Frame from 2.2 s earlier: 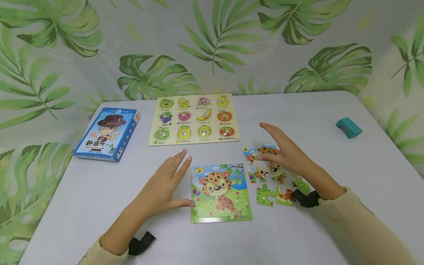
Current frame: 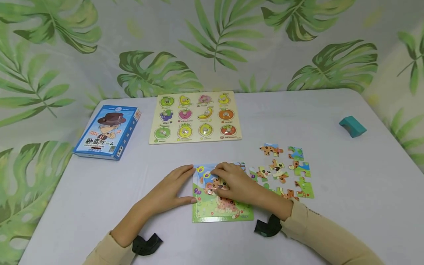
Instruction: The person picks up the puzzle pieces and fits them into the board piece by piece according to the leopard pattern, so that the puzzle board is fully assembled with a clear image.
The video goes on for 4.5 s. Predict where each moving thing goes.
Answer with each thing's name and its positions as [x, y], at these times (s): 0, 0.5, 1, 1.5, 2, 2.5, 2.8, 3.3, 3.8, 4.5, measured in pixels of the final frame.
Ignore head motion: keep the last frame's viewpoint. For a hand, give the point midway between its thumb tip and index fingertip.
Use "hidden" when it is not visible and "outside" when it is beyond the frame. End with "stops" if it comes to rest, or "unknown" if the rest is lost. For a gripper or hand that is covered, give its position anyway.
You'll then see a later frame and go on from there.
puzzle piece with spotted leopard forehead: [271, 149] [271, 149] [271, 149] [271, 149] [271, 149] [271, 149] [271, 149] [271, 147] [246, 157] [218, 174]
right hand: [215, 181] [211, 175] [210, 176] [232, 163] [276, 142] [279, 145] [278, 148] [278, 148] [255, 160] [225, 174]

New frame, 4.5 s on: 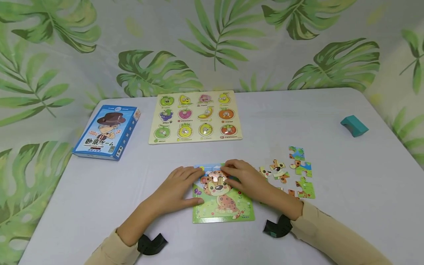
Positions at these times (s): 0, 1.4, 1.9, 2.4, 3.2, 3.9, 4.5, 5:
corner puzzle piece with sky and leaves: [297, 152] [297, 152] [297, 152] [296, 152] [300, 148] [270, 157] [239, 176] [237, 176]
right hand: [226, 174] [280, 148] [302, 144] [303, 149] [306, 149] [278, 158] [241, 174] [238, 176]

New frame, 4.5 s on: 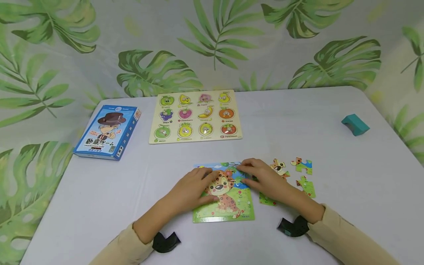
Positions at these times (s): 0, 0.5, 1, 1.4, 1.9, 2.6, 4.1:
puzzle piece with leopard cheek and flowers: [259, 173] [259, 173] [259, 173] [259, 173] [259, 173] [260, 172] [209, 190]
left hand: [222, 184] [231, 188] [223, 183] [202, 179] [199, 186] [200, 191] [201, 198]
right hand: [241, 174] [238, 175] [247, 167] [262, 166] [265, 170] [263, 172] [210, 190]

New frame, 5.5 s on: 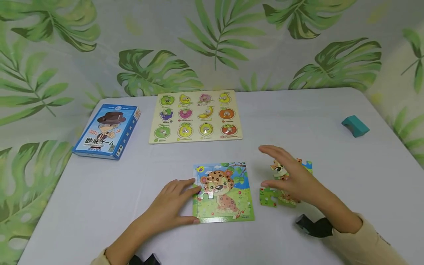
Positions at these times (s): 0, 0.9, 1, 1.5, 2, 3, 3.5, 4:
puzzle piece with leopard nose: [280, 170] [280, 170] [280, 170] [279, 169] [244, 179] [222, 189] stops
right hand: [262, 166] [285, 170] [284, 171] [279, 168] [247, 179] [222, 189] [224, 187] [266, 164]

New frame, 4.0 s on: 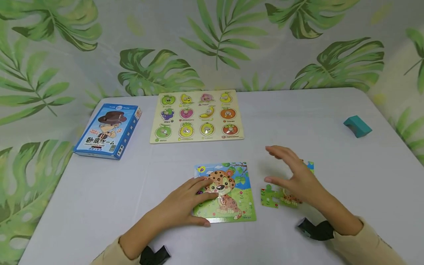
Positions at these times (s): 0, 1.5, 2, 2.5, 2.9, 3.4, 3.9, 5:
puzzle piece with leopard eye, sky and grass: [309, 166] [305, 163] [269, 175] [239, 188] stops
left hand: [217, 208] [217, 208] [218, 207] [220, 206] [229, 203] [230, 203] [213, 197] [201, 201]
right hand: [267, 164] [302, 162] [266, 176] [236, 189] [233, 189] [236, 191] [262, 182] [269, 193]

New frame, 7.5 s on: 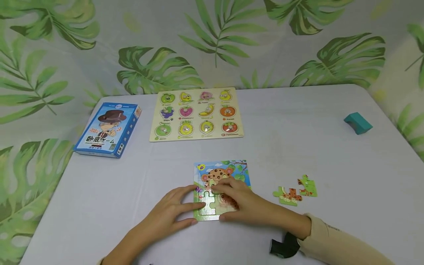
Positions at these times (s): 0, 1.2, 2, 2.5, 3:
puzzle piece with leopard body and paws: [288, 196] [288, 196] [281, 192] [239, 203] [225, 204]
right hand: [217, 202] [288, 191] [280, 191] [238, 202] [224, 206]

